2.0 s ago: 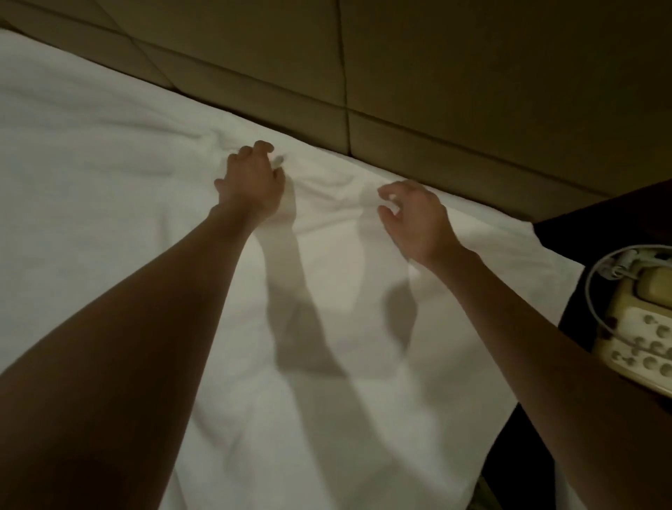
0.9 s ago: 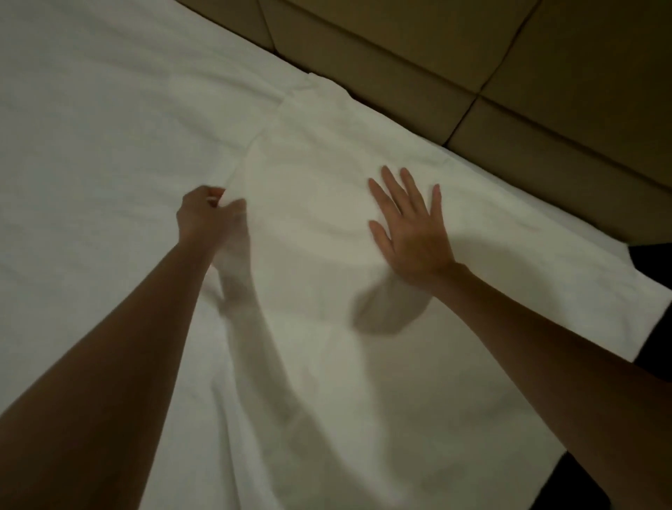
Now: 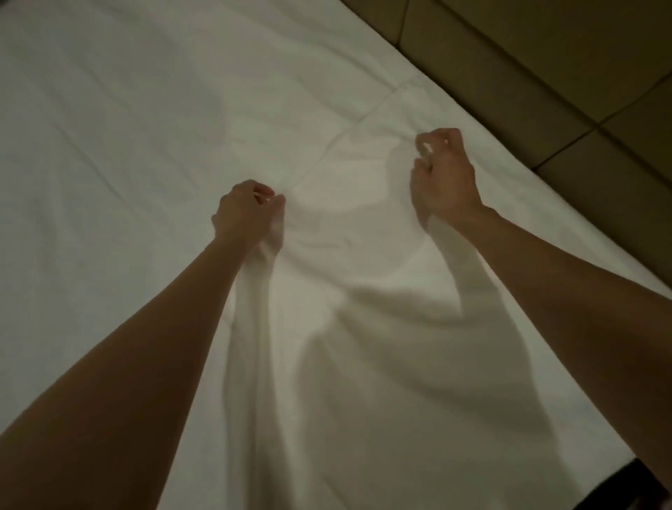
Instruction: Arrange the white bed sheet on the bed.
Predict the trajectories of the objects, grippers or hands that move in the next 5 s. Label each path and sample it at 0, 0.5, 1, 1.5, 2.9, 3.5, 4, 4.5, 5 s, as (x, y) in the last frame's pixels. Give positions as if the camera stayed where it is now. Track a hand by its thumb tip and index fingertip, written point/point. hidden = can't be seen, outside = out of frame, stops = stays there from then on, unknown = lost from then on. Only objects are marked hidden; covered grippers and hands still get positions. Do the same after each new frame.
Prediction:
white bed sheet: (336, 273) (366, 246) (338, 250) (311, 299) (310, 342) (411, 348) (427, 342) (398, 369) (395, 378)
left hand: (281, 194)/(273, 194) (353, 139)/(350, 150) (316, 176)/(306, 176) (217, 274)/(204, 274) (349, 479)/(320, 417) outside/(545, 474) (588, 475)/(572, 464) outside outside
right hand: (422, 153)/(418, 144) (403, 103)/(386, 87) (399, 79)/(402, 73) (263, 265)/(262, 219) (377, 465)/(371, 408) (661, 391)/outside outside outside outside

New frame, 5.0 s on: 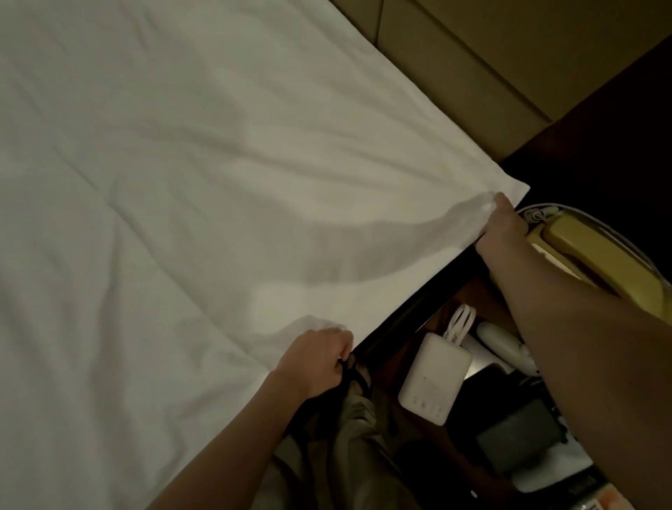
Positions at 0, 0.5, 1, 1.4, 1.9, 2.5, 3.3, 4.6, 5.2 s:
white bed sheet: (231, 210) (173, 252) (130, 299) (119, 324) (125, 298) (162, 221) (186, 122) (118, 315) (63, 336)
left hand: (334, 358)/(341, 356) (315, 382)/(320, 382) (195, 469)/(212, 456) (174, 498)/(186, 486) (218, 453)/(237, 446) (295, 360)/(310, 379) (127, 84)/(117, 81) outside outside
right hand: (494, 200)/(493, 210) (342, 311)/(347, 315) (306, 354)/(309, 362) (282, 370)/(295, 368) (326, 322)/(333, 330) (408, 233)/(421, 222) outside (85, 260)/(74, 221) (80, 255)/(79, 215)

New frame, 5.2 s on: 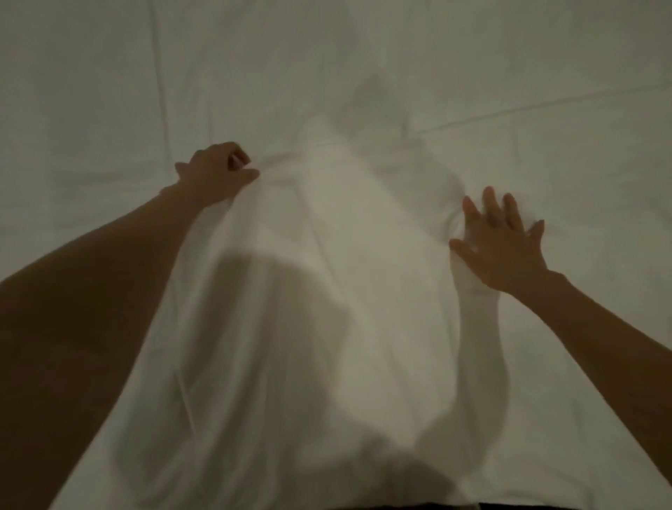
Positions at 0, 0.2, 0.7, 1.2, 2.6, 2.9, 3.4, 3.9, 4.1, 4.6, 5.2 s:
white bed sheet: (346, 273) (319, 276) (281, 230) (226, 234) (59, 273) outside outside outside outside outside outside
left hand: (253, 168)/(243, 163) (187, 192)/(179, 190) (123, 198)/(128, 192) (61, 212)/(51, 207) outside outside outside outside outside outside outside
right hand: (452, 236)/(469, 196) (397, 279)/(419, 236) (226, 314)/(232, 280) (130, 318)/(163, 280) outside outside outside outside outside outside outside

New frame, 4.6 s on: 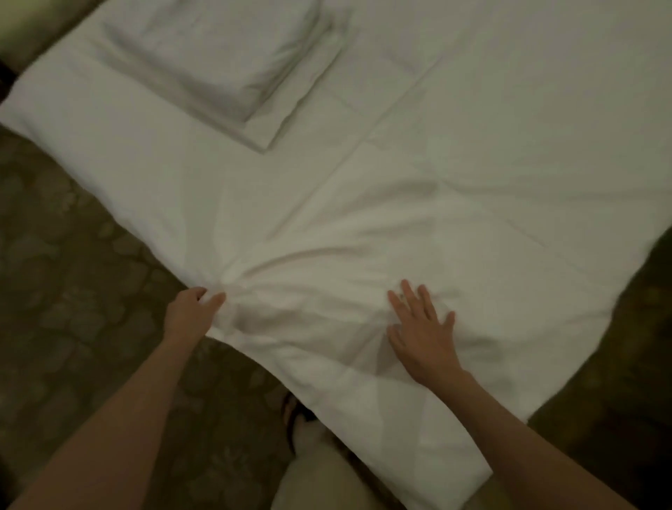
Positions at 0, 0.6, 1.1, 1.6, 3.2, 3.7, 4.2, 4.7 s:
white bed sheet: (420, 221) (409, 231) (394, 272) (404, 255) (393, 270) (407, 269) (412, 274) (416, 270)
left hand: (221, 293)/(216, 309) (235, 308)/(226, 315) (219, 318)/(222, 317) (215, 310)/(210, 305) (227, 316)/(227, 310) (212, 299)/(201, 295) (207, 286)/(202, 282) (163, 277)/(192, 287)
right hand: (389, 320)/(389, 286) (394, 369)/(407, 333) (426, 480)/(449, 468) (435, 509)/outside outside outside outside outside

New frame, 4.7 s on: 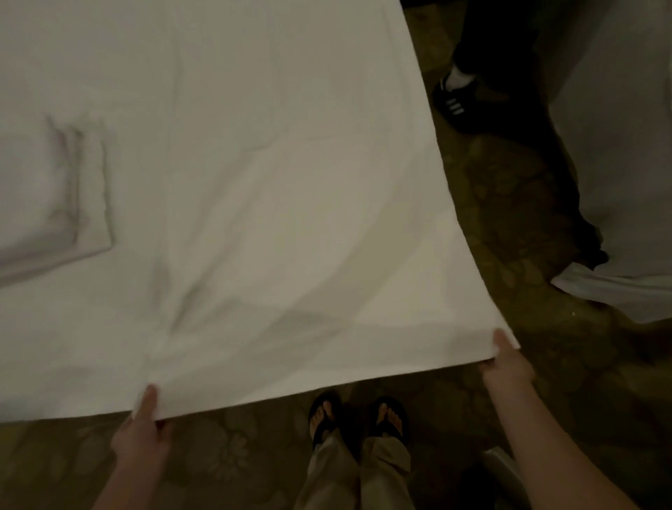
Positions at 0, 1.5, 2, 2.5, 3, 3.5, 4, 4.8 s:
white bed sheet: (273, 210) (237, 196) (221, 86) stops
stack of folded white linens: (47, 200) (47, 200) (47, 200) (47, 200) (47, 200) (47, 200) outside (0, 209)
left hand: (111, 400)/(146, 385) (162, 434)/(163, 431) (46, 335)/(60, 335) outside outside outside outside outside
right hand: (491, 324)/(494, 335) (450, 358)/(472, 347) (199, 271)/(215, 239) outside outside outside outside outside/(30, 247)

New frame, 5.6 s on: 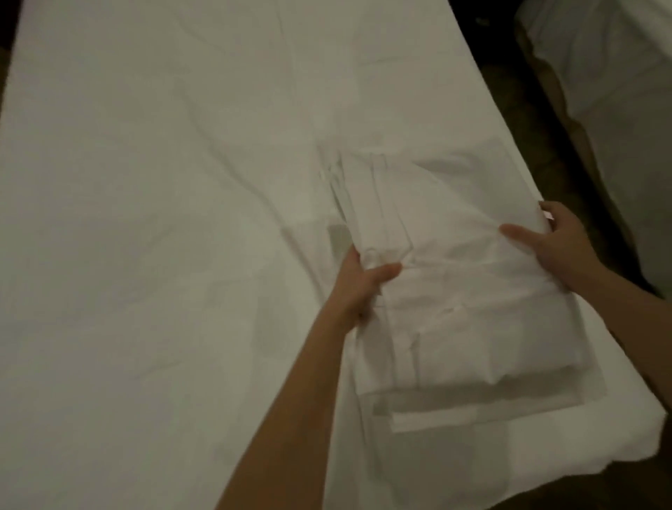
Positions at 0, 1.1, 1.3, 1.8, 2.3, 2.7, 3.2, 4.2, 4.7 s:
white bed sheet: (262, 210) (287, 263) (246, 283) (214, 303) (172, 345) (129, 372) (167, 329) (172, 320) (164, 351)
stack of folded white linens: (462, 284) (467, 300) (467, 300) (467, 300) (467, 300) (467, 300) (467, 300) (467, 300) hidden
left hand: (396, 275)/(380, 250) (361, 396)/(363, 395) (240, 421)/(245, 414) outside outside outside outside outside outside
right hand: (500, 222)/(527, 204) (384, 358)/(403, 326) (285, 410)/(299, 369) outside/(104, 485) outside outside outside outside outside

